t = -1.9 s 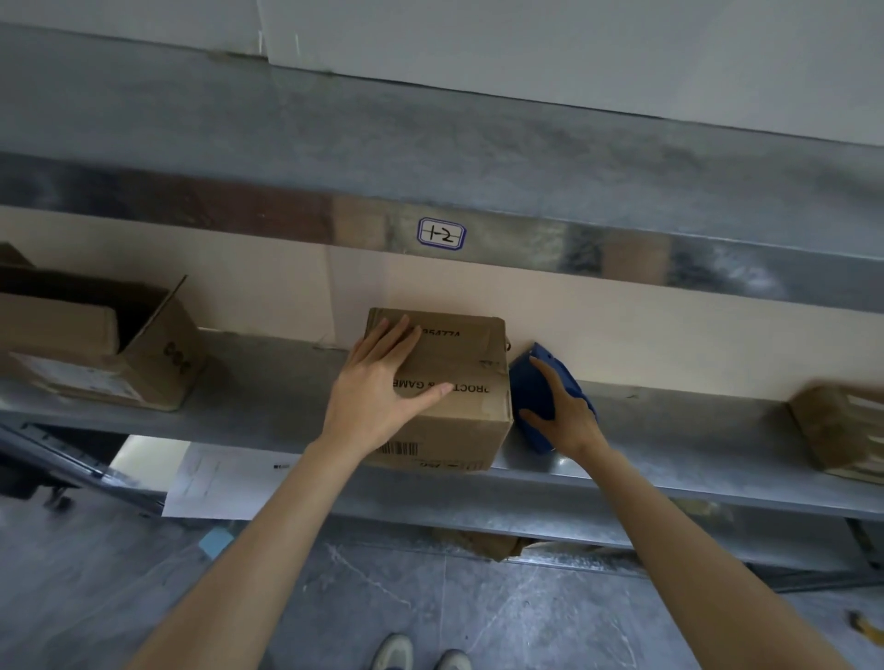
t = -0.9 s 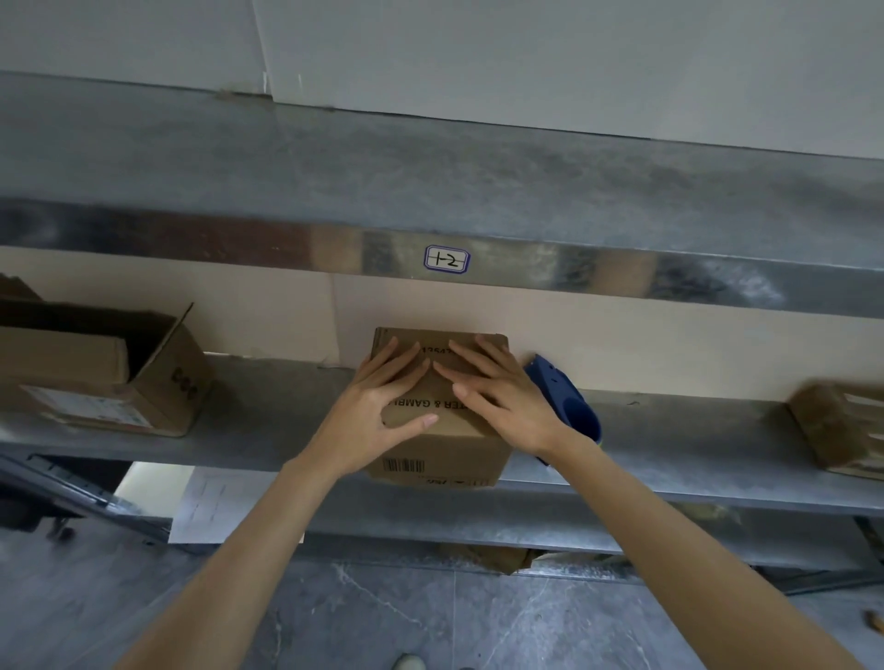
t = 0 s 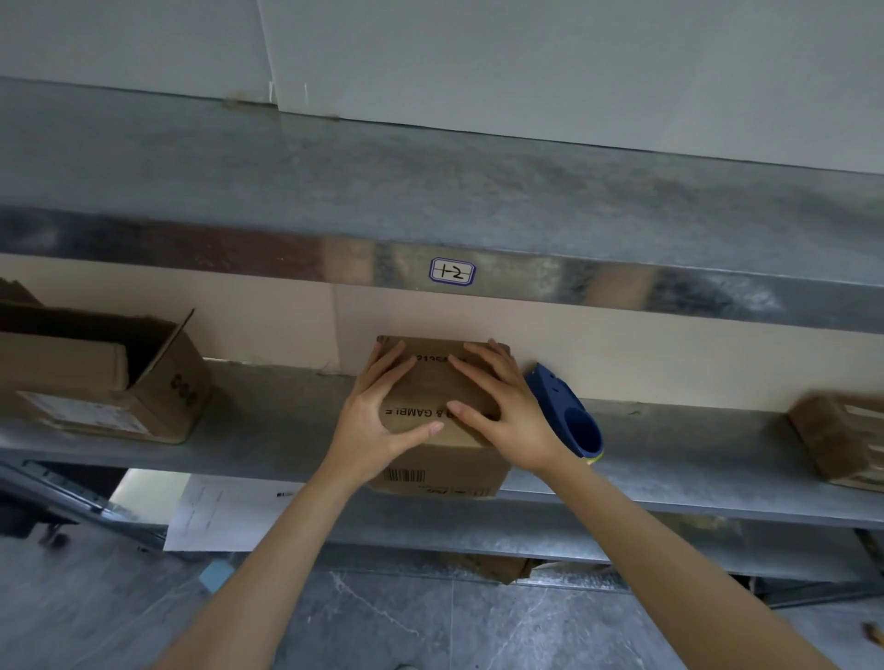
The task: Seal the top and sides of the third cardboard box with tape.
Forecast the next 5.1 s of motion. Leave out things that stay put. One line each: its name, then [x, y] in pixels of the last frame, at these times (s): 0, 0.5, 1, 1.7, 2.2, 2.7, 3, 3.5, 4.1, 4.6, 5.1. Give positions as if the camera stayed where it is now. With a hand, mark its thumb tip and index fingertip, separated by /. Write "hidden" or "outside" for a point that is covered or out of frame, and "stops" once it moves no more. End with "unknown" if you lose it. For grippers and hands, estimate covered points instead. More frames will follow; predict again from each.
left hand: [442, 418]/[414, 356] [436, 417]/[411, 359] [434, 422]/[427, 377] [437, 411]/[399, 355] [433, 416]/[397, 352] [427, 419]/[397, 368] [416, 409]/[400, 357] [402, 401]/[384, 373] [455, 420]/[411, 377] [425, 444]/[368, 398] [422, 465]/[372, 421]
right hand: [452, 399]/[453, 356] [455, 402]/[468, 356] [451, 418]/[436, 376] [459, 394]/[480, 349] [461, 393]/[488, 344] [464, 395]/[484, 351] [489, 397]/[488, 368] [480, 411]/[487, 377] [530, 408]/[511, 367] [543, 428]/[541, 385] [544, 444]/[523, 404]

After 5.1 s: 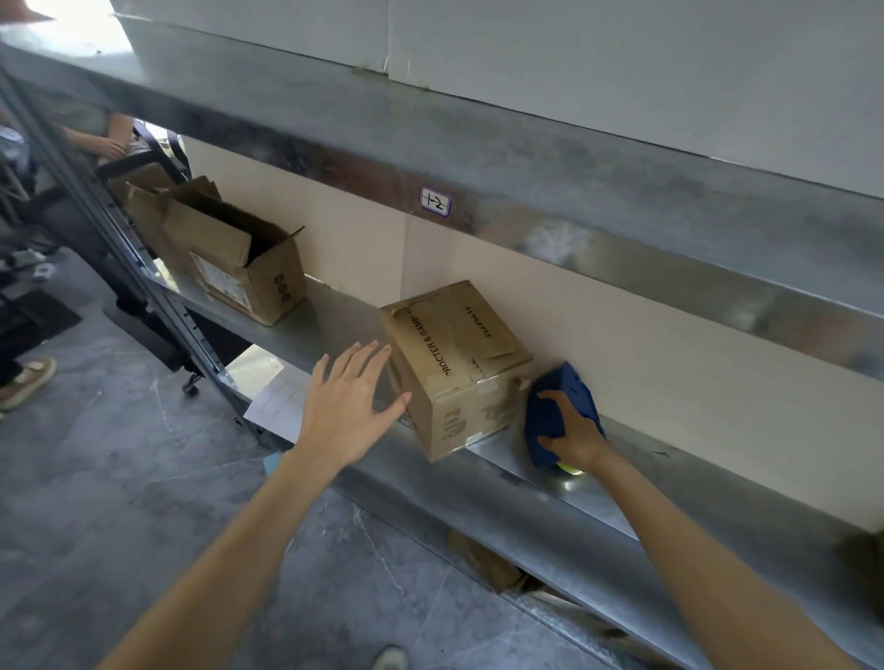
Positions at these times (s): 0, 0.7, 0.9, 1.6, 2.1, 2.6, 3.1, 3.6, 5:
blue tape dispenser: [561, 417] [603, 409] [583, 399] [479, 411] [471, 412] [472, 409] [467, 409] [472, 415] [618, 442]
left hand: [407, 387]/[385, 341] [414, 363]/[398, 317] [423, 359]/[416, 313] [416, 362]/[451, 351] [415, 368]/[443, 361] [406, 375]/[441, 362] [416, 362]/[437, 362] [422, 358]/[438, 361] [415, 399]/[415, 392]
right hand: [543, 438]/[539, 395] [579, 410]/[596, 366] [567, 408]/[580, 346] [480, 441]/[455, 372] [476, 435]/[459, 367] [478, 439]/[456, 372] [477, 431]/[452, 366] [474, 430]/[447, 371] [609, 472]/[585, 396]

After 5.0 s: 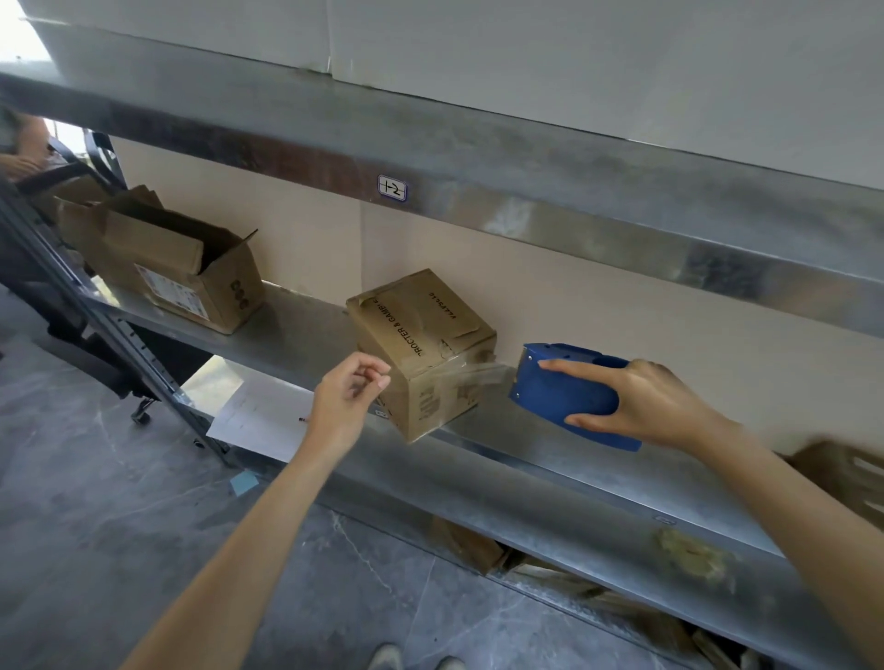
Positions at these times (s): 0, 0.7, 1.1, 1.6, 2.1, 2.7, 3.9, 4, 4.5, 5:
blue tape dispenser: [575, 394] [558, 380] [548, 375] [538, 372] [541, 375] [536, 367] [488, 335] [495, 337] [491, 339] [479, 337]
left hand: [388, 382]/[388, 375] [398, 380]/[403, 351] [395, 373]/[401, 361] [404, 391]/[398, 350] [391, 373]/[395, 357] [437, 401]/[399, 348] [382, 382]/[369, 333] stops
right hand: [570, 424]/[543, 358] [560, 411]/[538, 352] [556, 409]/[535, 350] [550, 412]/[529, 348] [551, 414]/[531, 352] [549, 406]/[532, 343] [519, 390]/[493, 337] [526, 391]/[498, 340] [518, 381]/[499, 327] [489, 378]/[479, 321]

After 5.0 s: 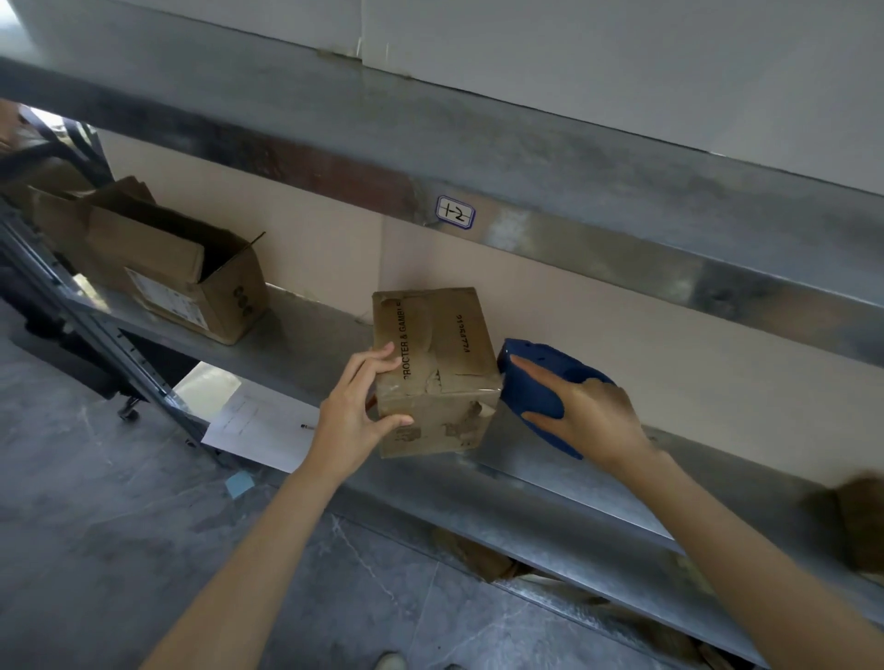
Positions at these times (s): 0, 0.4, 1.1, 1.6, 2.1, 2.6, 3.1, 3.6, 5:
blue tape dispenser: [552, 394] [539, 411] [538, 410] [550, 415] stops
left hand: [416, 420]/[399, 362] [417, 417]/[400, 358] [415, 418]/[399, 357] [406, 407]/[398, 358] [425, 400]/[398, 358] [424, 403]/[401, 358] [399, 409]/[401, 361] [394, 382]/[401, 358] [384, 392]/[400, 357]
right hand: [529, 411]/[521, 349] [518, 422]/[534, 369] [532, 408]/[545, 353] [474, 396]/[479, 344] [457, 398]/[473, 348] [444, 399]/[469, 344] [473, 392]/[471, 345] [477, 364]/[478, 332] [497, 382]/[484, 337]

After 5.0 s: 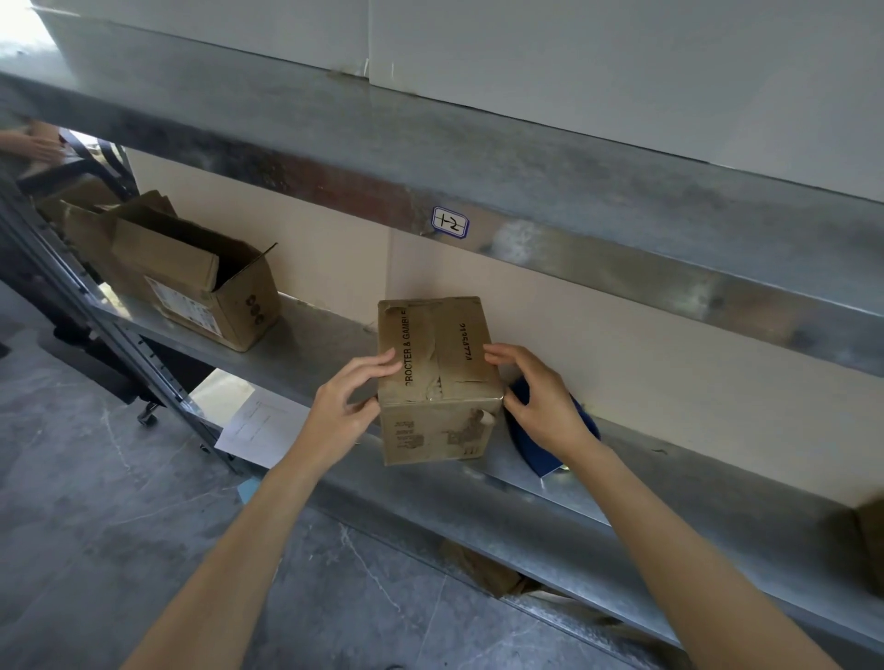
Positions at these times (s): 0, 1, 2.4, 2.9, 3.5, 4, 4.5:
closed Procter & Gamble cardboard box: [438, 380] [438, 381] [423, 367] [416, 370] [422, 369] [420, 371] [404, 369]
left hand: [386, 399]/[402, 364] [404, 394]/[402, 367] [453, 401]/[434, 373] [375, 361]/[365, 319] [413, 355]/[397, 298] [416, 353]/[405, 300] [368, 355]/[369, 318]
right hand: [499, 390]/[486, 346] [464, 393]/[486, 336] [452, 367]/[456, 343] [439, 367]/[469, 332] [434, 353]/[466, 314] [430, 341]/[460, 313] [441, 382]/[453, 351]

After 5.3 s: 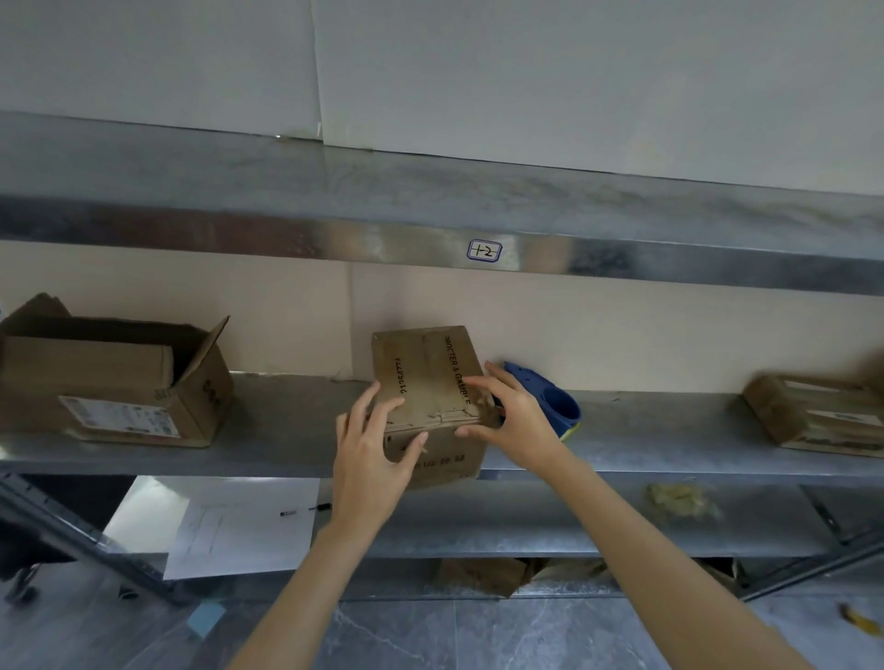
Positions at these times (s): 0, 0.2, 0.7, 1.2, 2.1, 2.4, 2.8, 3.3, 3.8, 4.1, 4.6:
blue tape dispenser: [544, 401] [544, 401] [544, 401] [534, 404] [533, 401] [551, 390] [570, 368] [531, 413] [540, 423] [545, 426] [546, 428]
left hand: [424, 436]/[402, 401] [437, 432]/[404, 388] [461, 429]/[426, 388] [438, 441]/[398, 405] [437, 436]/[403, 399] [436, 434]/[408, 399] [433, 426]/[415, 391] [434, 393]/[443, 359] [444, 413]/[465, 395] [448, 414]/[467, 406] [439, 426]/[460, 413]
right hand: [456, 431]/[463, 376] [471, 425]/[470, 378] [496, 399]/[485, 367] [524, 409]/[520, 379] [534, 410]/[509, 374] [550, 404]/[524, 372] [558, 369]/[550, 331] [522, 421]/[487, 389] [533, 434]/[494, 410] [538, 439]/[499, 413] [541, 451]/[502, 414]

